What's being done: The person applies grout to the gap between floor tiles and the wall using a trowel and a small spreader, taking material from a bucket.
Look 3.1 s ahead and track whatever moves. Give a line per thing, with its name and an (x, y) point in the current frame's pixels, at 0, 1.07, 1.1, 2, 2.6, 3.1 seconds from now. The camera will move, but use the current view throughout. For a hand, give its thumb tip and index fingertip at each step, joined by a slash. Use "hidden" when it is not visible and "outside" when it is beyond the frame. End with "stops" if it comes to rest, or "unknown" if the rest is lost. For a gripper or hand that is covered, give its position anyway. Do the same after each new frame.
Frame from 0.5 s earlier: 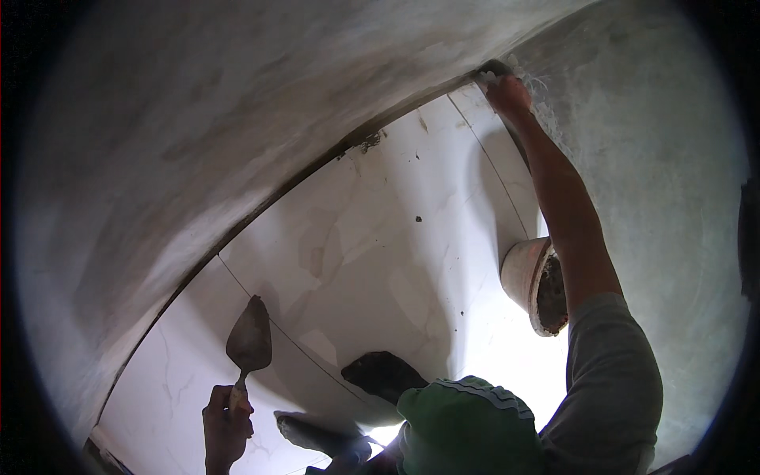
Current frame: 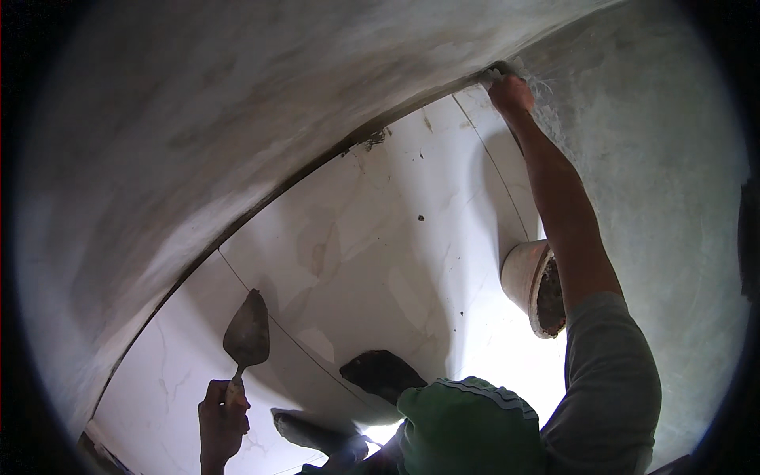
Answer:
pointed trowel with wooden handle: (246, 342) (269, 370) (267, 374) (238, 353) (268, 338) (262, 334)
small white spreader: (493, 77) (317, 366) (315, 369) (464, 156) (499, 102) (489, 82)
left hand: (241, 394)/(237, 396) (243, 410)/(269, 405) (244, 413)/(268, 408) (222, 415)/(235, 408) (251, 397)/(252, 394) (246, 387)/(246, 394)
right hand: (497, 83)/(501, 79) (335, 356)/(311, 337) (334, 360)/(306, 344) (432, 233)/(425, 210) (504, 116)/(507, 112) (495, 96)/(499, 95)

